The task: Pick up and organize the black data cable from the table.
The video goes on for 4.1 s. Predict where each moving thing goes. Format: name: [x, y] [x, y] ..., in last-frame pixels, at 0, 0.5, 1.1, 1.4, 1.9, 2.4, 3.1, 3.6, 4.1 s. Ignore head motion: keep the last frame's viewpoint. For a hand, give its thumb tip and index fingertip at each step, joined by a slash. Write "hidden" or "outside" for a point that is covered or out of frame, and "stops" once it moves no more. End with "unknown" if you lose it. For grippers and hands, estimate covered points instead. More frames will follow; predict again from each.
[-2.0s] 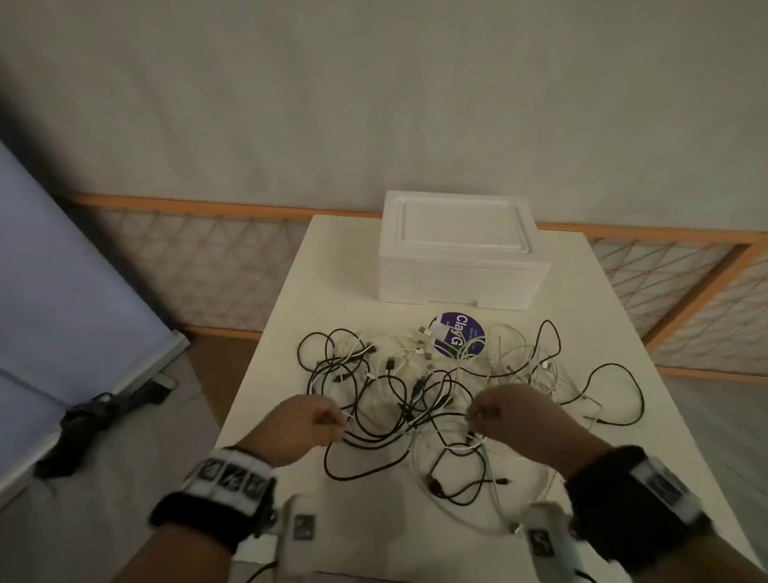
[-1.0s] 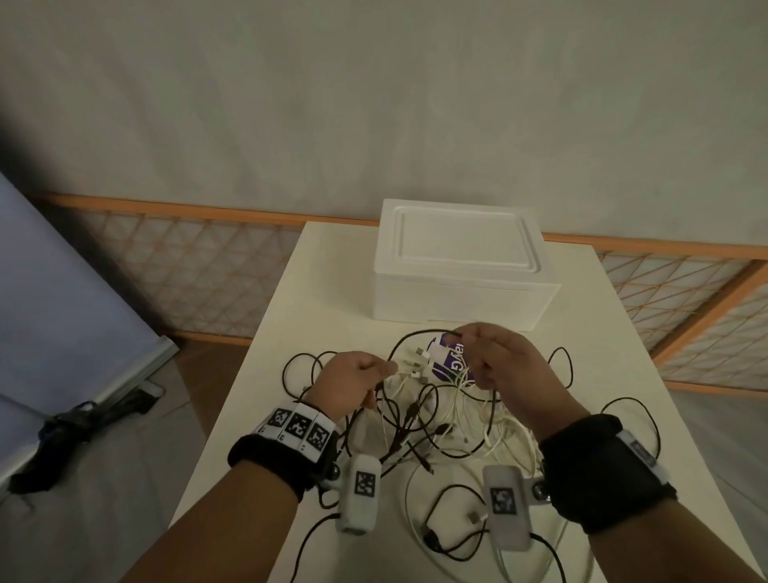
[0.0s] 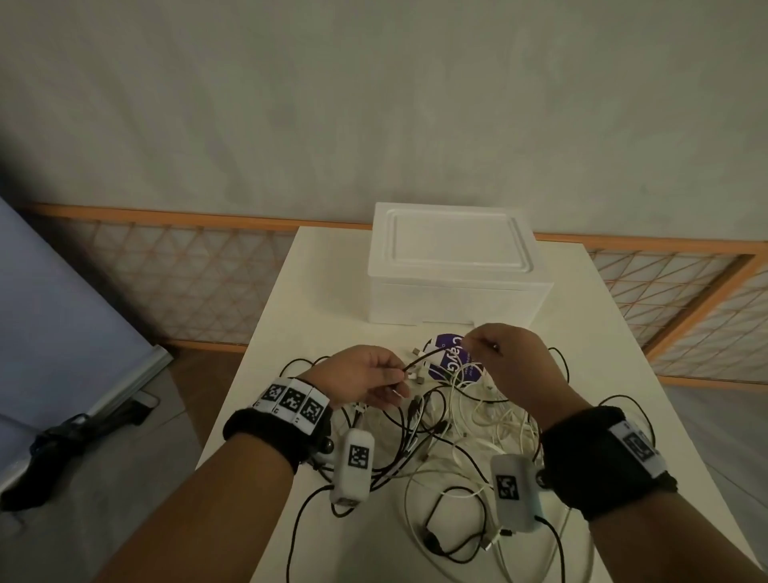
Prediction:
long black data cable: [430, 353] [414, 345] [388, 375] [420, 362] [432, 335] [466, 301] [462, 290] [448, 309] [452, 301]
left hand: [401, 376]/[406, 379] [403, 339]/[401, 329] [262, 302]/[274, 310] [422, 349]/[432, 368] [433, 328]/[445, 323] [411, 283]/[417, 283] [448, 305]/[456, 309] [422, 332]/[415, 326] [445, 310]/[445, 312]
right hand: [465, 341]/[462, 349] [418, 350]/[417, 358] [473, 386]/[478, 396] [421, 361]/[432, 373] [428, 336]/[435, 350] [444, 366]/[448, 379] [444, 344]/[448, 334] [457, 325]/[459, 324] [442, 321]/[448, 326]

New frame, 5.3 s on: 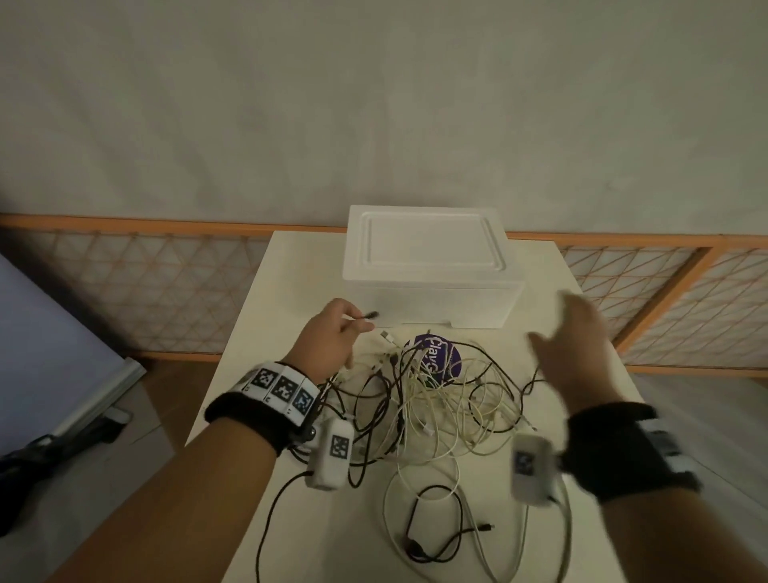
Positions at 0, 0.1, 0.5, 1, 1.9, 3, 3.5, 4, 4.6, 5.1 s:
long black data cable: [450, 343] [431, 325] [449, 332] [442, 337] [430, 403] [470, 442] [459, 435] [445, 448] [428, 476] [421, 467]
short black data cable: [436, 525] [436, 525] [436, 525] [436, 525] [436, 525] [427, 553] [425, 504] [408, 430] [395, 415] [397, 422]
left hand: [364, 320]/[359, 318] [375, 318]/[378, 327] [362, 319]/[369, 305] [361, 316]/[366, 316] [212, 404]/[205, 410] [344, 453]/[349, 463] [360, 441]/[361, 438] [344, 404]/[354, 410] [378, 388]/[394, 378] [364, 375]/[379, 375]
right hand: [530, 336]/[559, 298] [434, 343]/[445, 301] [355, 357]/[357, 336] [370, 333]/[359, 333] [603, 379]/[625, 400] [421, 529]/[423, 528] [431, 498]/[431, 497] [422, 390]/[427, 408] [390, 390]/[385, 392] [392, 403]/[406, 423]

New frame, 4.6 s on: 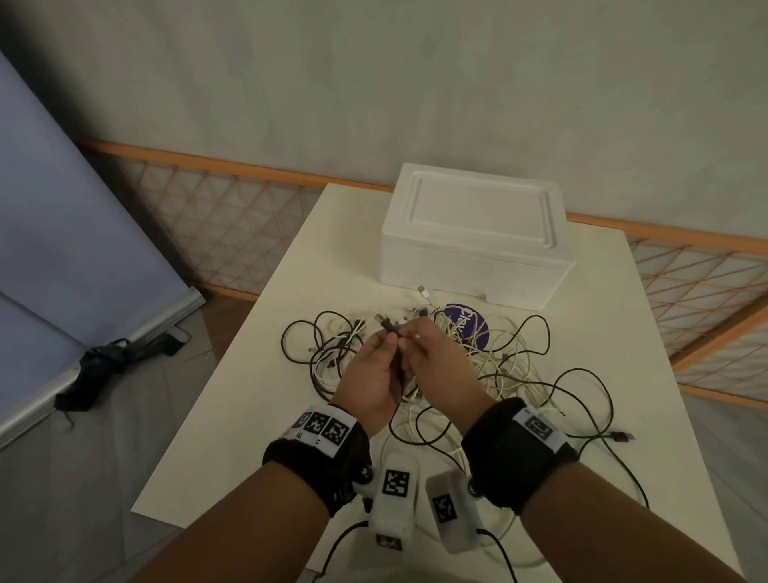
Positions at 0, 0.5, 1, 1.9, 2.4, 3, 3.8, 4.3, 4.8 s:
long black data cable: [426, 427] [420, 417] [447, 419] [433, 423] [381, 398] [368, 409] [398, 420] [375, 385] [446, 509]
short black data cable: [402, 361] [403, 367] [400, 377] [396, 310] [360, 327] [328, 332] [345, 362] [360, 385] [401, 508]
left hand: [394, 337]/[411, 331] [381, 322]/[395, 323] [356, 293]/[359, 302] [364, 302]/[367, 313] [371, 296]/[388, 293] [342, 285]/[352, 280] [310, 296]/[318, 304] [280, 326]/[281, 337] [312, 386]/[318, 398]
right hand: [404, 341]/[399, 341] [404, 352]/[413, 373] [448, 340]/[454, 353] [440, 292]/[433, 284] [377, 296]/[378, 285] [341, 307]/[339, 310] [409, 381]/[405, 358] [434, 391]/[448, 421] [477, 456]/[471, 464]

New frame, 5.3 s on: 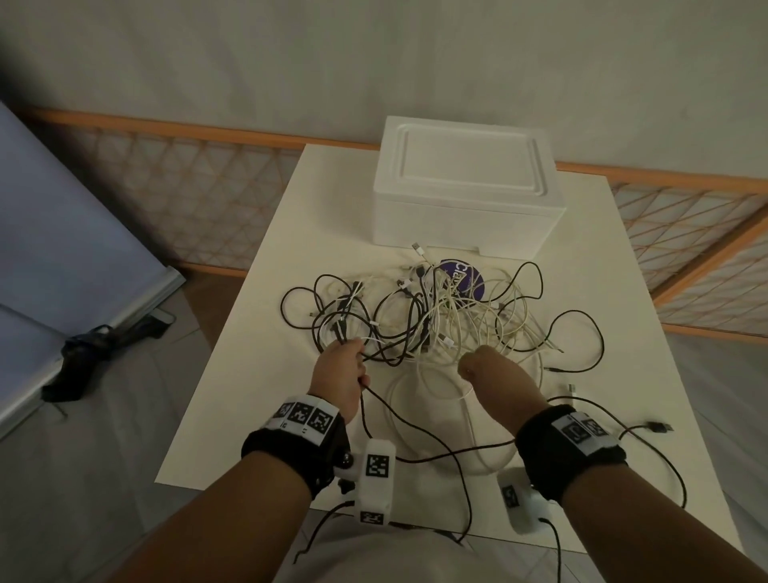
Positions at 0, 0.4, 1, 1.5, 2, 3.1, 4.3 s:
long black data cable: [468, 451] [459, 450] [430, 410] [419, 405] [419, 384] [426, 385] [407, 412]
short black data cable: [438, 440] [411, 455] [373, 442] [358, 450] [364, 376] [354, 442] [373, 341]
white data cable: [462, 331] [462, 331] [401, 305] [423, 281] [389, 285] [365, 301] [400, 310]
left hand: [358, 342]/[362, 348] [368, 338]/[374, 343] [334, 303]/[349, 307] [323, 282]/[337, 286] [361, 268]/[379, 275] [287, 262]/[303, 267] [394, 307]/[387, 317]
right hand: [473, 378]/[464, 381] [451, 389]/[448, 382] [446, 303]/[454, 310] [448, 259]/[441, 262] [396, 284]/[401, 284] [407, 319]/[417, 331] [393, 302]/[399, 305]

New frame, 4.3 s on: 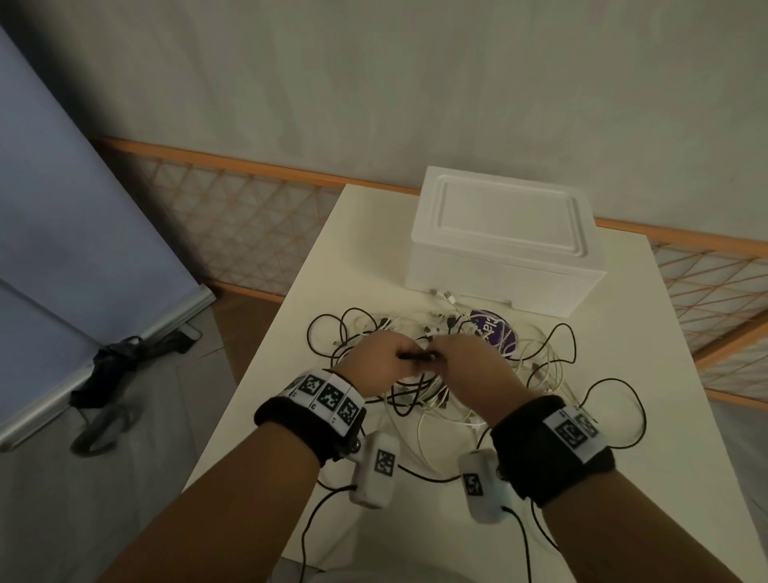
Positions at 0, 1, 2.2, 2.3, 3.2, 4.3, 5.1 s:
long black data cable: [432, 478] [467, 469] [462, 432] [467, 446] [460, 438] [466, 437] [464, 432]
short black data cable: [402, 397] [423, 433] [421, 383] [419, 405] [426, 475] [433, 469] [435, 476]
white data cable: [432, 367] [514, 330] [525, 258] [528, 229] [523, 223] [522, 218] [524, 234]
left hand: [426, 364]/[417, 372] [464, 346]/[456, 361] [445, 299]/[451, 306] [456, 318]/[458, 321] [442, 293]/[447, 303] [451, 327]/[448, 335] [445, 304]/[459, 311]
right hand: [425, 359]/[430, 360] [470, 344]/[460, 335] [455, 347]/[452, 350] [461, 333]/[458, 340] [432, 373]/[436, 377] [464, 345]/[457, 331] [447, 333]/[437, 332]

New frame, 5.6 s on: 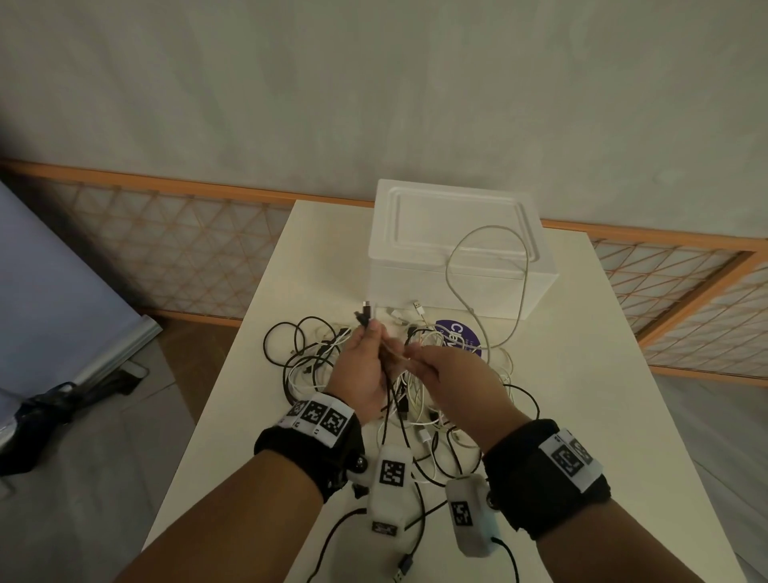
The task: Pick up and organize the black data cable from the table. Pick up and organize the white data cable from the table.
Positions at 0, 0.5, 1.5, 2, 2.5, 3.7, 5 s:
long black data cable: [438, 469] [436, 470] [435, 469] [433, 460] [384, 428] [427, 469] [423, 442]
short black data cable: [418, 499] [382, 502] [410, 495] [396, 498] [397, 485] [356, 427] [390, 438]
white data cable: [486, 258] [398, 384] [415, 363] [414, 416] [377, 371] [408, 431] [404, 419]
left hand: [376, 319]/[388, 333] [255, 305]/[260, 322] [402, 337]/[399, 352] [353, 317]/[350, 328] [356, 297]/[359, 317] [325, 349]/[332, 352] [399, 353]/[401, 369]
right hand: [405, 358]/[406, 365] [485, 375]/[493, 385] [417, 356]/[427, 363] [477, 391]/[464, 373] [366, 380]/[370, 384] [455, 421]/[470, 350] [395, 352]/[385, 321]

